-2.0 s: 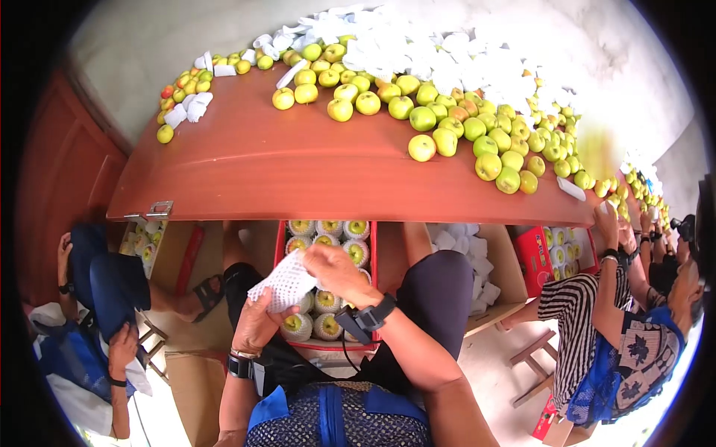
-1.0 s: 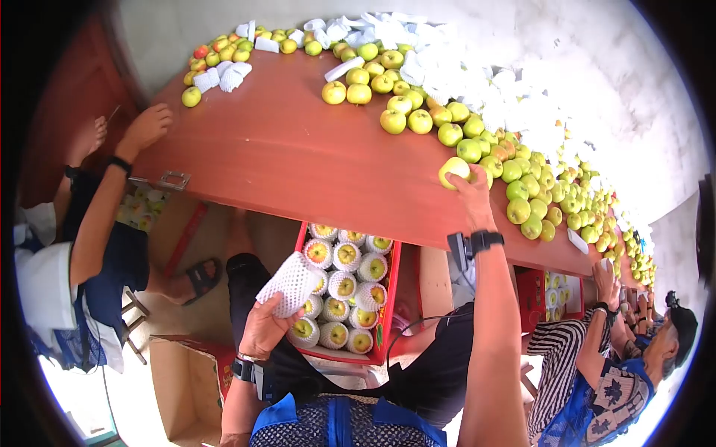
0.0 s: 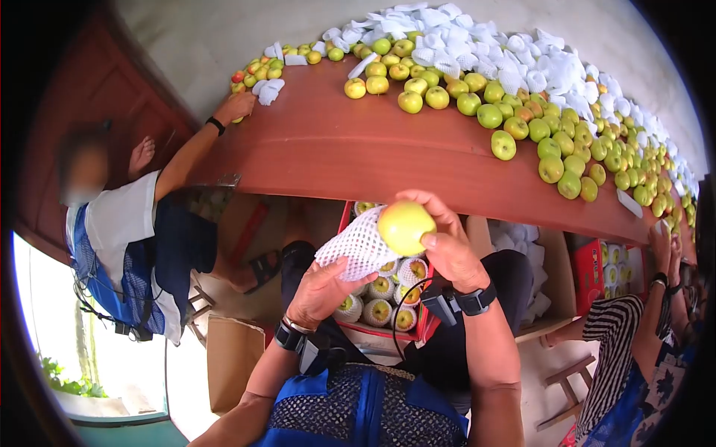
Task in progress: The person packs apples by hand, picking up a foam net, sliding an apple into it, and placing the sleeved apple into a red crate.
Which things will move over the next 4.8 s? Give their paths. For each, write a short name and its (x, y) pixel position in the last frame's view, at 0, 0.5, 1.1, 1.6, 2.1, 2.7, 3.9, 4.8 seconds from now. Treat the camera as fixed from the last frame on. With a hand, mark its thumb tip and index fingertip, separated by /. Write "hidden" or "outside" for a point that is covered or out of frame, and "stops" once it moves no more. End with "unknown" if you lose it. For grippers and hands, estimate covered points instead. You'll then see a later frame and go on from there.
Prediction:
yellow-green apple with red blush: (406, 227) (365, 225) (345, 247) (339, 242) (324, 242) (315, 233) (324, 241) (321, 235)
white foam net sleeve: (358, 246) (341, 244) (335, 256) (339, 254) (338, 244) (330, 234) (336, 233) (331, 229)
left hand: (343, 257)/(358, 235) (322, 257)/(348, 232) (337, 276)/(342, 240) (334, 263)/(347, 249) (338, 266)/(323, 229) (323, 249)/(313, 217) (332, 255)/(327, 225) (325, 246)/(314, 219)
right hand: (422, 238)/(402, 194) (378, 252)/(369, 204) (359, 253)/(357, 227) (348, 252)/(361, 224) (345, 254)/(353, 215) (340, 250)/(353, 217) (343, 251)/(344, 230) (338, 250)/(345, 221)

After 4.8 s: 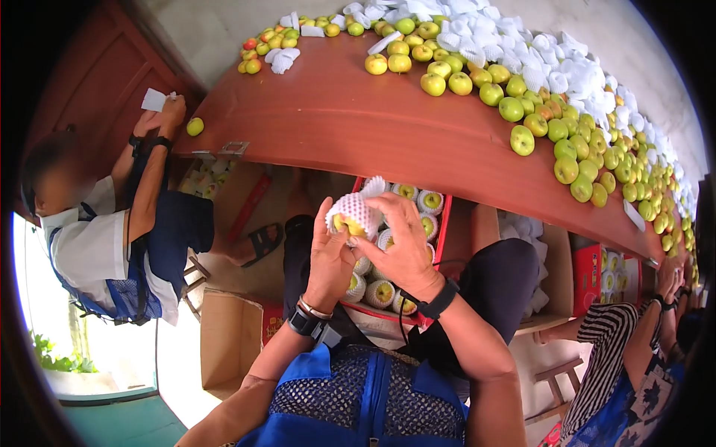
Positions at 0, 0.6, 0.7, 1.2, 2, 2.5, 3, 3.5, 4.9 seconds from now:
yellow-green apple with red blush: (351, 219) (355, 224) (353, 224) (352, 240) (344, 235) (364, 245) (364, 248) (334, 224) (385, 237)
white foam net sleeve: (355, 211) (357, 211) (356, 211) (355, 224) (357, 230) (362, 242) (359, 245) (336, 225) (388, 238)
left hand: (345, 228)/(333, 199) (353, 238)/(342, 202) (345, 233)/(344, 202) (332, 224)/(350, 216) (318, 215)/(340, 203) (341, 228)/(365, 221) (343, 233)/(366, 225) (297, 217)/(347, 198) (400, 254)/(396, 221)
right hand: (362, 235)/(373, 205) (366, 235)/(374, 211) (363, 238)/(370, 210) (354, 256)/(353, 233) (386, 235)/(386, 222) (366, 263)/(369, 220) (360, 266)/(364, 221) (356, 255)/(379, 195) (406, 208)/(381, 214)

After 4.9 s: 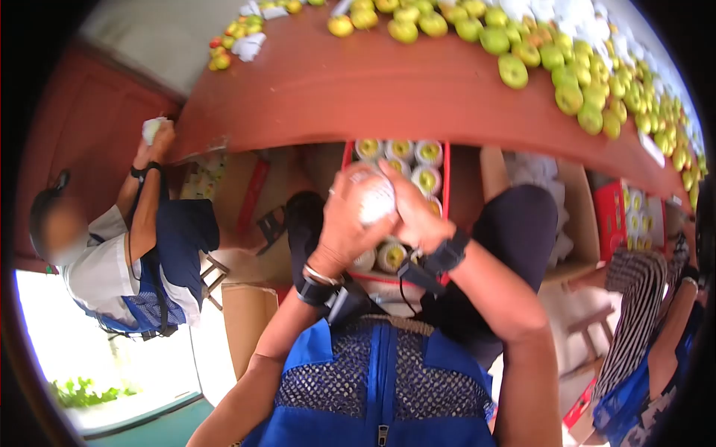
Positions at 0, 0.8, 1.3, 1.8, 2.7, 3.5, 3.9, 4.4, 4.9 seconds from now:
yellow-green apple with red blush: (369, 198) (393, 244) (399, 230) (396, 226) stops
white foam net sleeve: (373, 199) (394, 245) (401, 232) (398, 228) (390, 228) stops
left hand: (385, 214)/(373, 178) (399, 243)/(397, 228) (402, 244)/(406, 217) (388, 238)/(403, 217) (351, 201)/(348, 184) (311, 242)/(288, 230) stops
right hand: (384, 162)/(359, 175) (567, 127)/(536, 110) (561, 126)/(530, 112) (554, 123)/(518, 110) (571, 128)/(545, 112) (547, 246)/(545, 243) (519, 241)/(521, 238) (510, 237)/(511, 236) (505, 237)/(506, 239)

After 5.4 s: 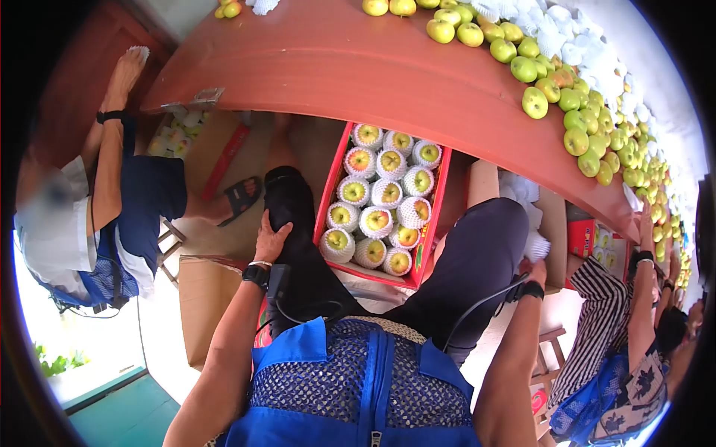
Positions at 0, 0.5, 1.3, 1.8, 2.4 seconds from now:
white foam net sleeve: (537, 247) (589, 165) (330, 216) (359, 228) (366, 194)
left hand: (290, 225)/(265, 208) (298, 215)/(287, 191) (289, 216)/(273, 209) (344, 230)/(350, 201) (356, 228)/(355, 199)
right hand: (538, 256)/(534, 252) (622, 184)/(587, 125) (350, 199)/(338, 188) (386, 183)/(376, 187) (367, 211)/(375, 181)

